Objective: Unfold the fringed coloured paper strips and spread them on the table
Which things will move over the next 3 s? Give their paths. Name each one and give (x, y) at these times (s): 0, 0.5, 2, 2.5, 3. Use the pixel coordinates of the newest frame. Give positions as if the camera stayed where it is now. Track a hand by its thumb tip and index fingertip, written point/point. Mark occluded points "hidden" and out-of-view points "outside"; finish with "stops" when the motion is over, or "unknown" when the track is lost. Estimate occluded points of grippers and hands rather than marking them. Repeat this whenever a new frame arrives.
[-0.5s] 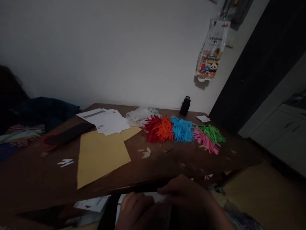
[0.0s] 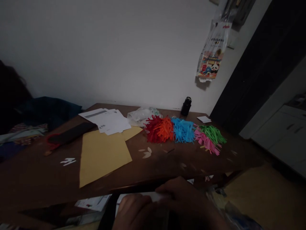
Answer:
right hand: (159, 205)/(154, 199) (155, 212)/(148, 202) (163, 195)/(155, 199) (164, 197)/(156, 202) (164, 204)/(154, 202)

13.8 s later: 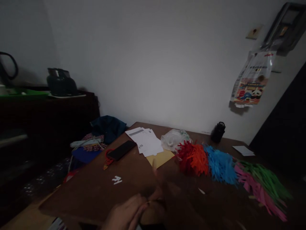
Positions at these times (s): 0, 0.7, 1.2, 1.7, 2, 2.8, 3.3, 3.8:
large yellow paper envelope: hidden hidden (151, 186) (147, 181) (149, 180) stops

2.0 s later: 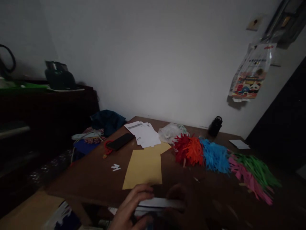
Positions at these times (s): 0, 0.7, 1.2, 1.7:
clear plastic packet with white header: (155, 212) outside outside outside
left hand: (149, 209)/(151, 197) outside/(170, 228) outside outside
right hand: (167, 213)/(168, 199) outside outside/(185, 227) outside

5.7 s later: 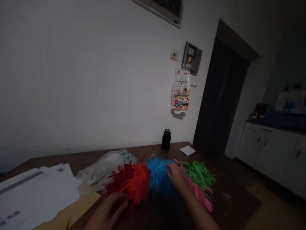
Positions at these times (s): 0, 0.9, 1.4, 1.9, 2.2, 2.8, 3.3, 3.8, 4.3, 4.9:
large yellow paper envelope: (50, 226) (50, 226) (50, 226) (50, 226) (50, 226) (50, 226) (50, 226) outside outside outside
red fringed paper bundle: (120, 181) (123, 185) (127, 192) (127, 194) (127, 195) (126, 196) (122, 192) (123, 201) stops
right hand: (167, 171)/(164, 166) (134, 175)/(134, 177) (135, 175)/(133, 179) (132, 183)/(132, 184) (135, 181)/(132, 184) (129, 188)/(132, 183) (132, 189)/(131, 187) stops

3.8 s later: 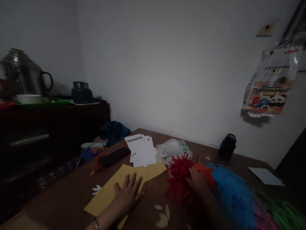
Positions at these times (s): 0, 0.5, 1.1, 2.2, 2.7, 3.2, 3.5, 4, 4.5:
large yellow paper envelope: (115, 192) (111, 196) (112, 182) (130, 166) stops
left hand: (142, 192)/(142, 179) (138, 195)/(139, 182) (134, 179)/(136, 171) (189, 165)/(187, 166) (189, 166)/(187, 166) (189, 167)/(187, 167) (189, 166)/(187, 165) (190, 168)/(189, 172) (191, 168)/(188, 173)
right hand: (189, 177)/(187, 173) (188, 178)/(187, 173) (188, 176)/(187, 174) (188, 170)/(192, 170) (192, 169)/(190, 170) (190, 172)/(191, 170) (192, 170)/(191, 171) (192, 170)/(189, 171) (192, 173)/(189, 172)

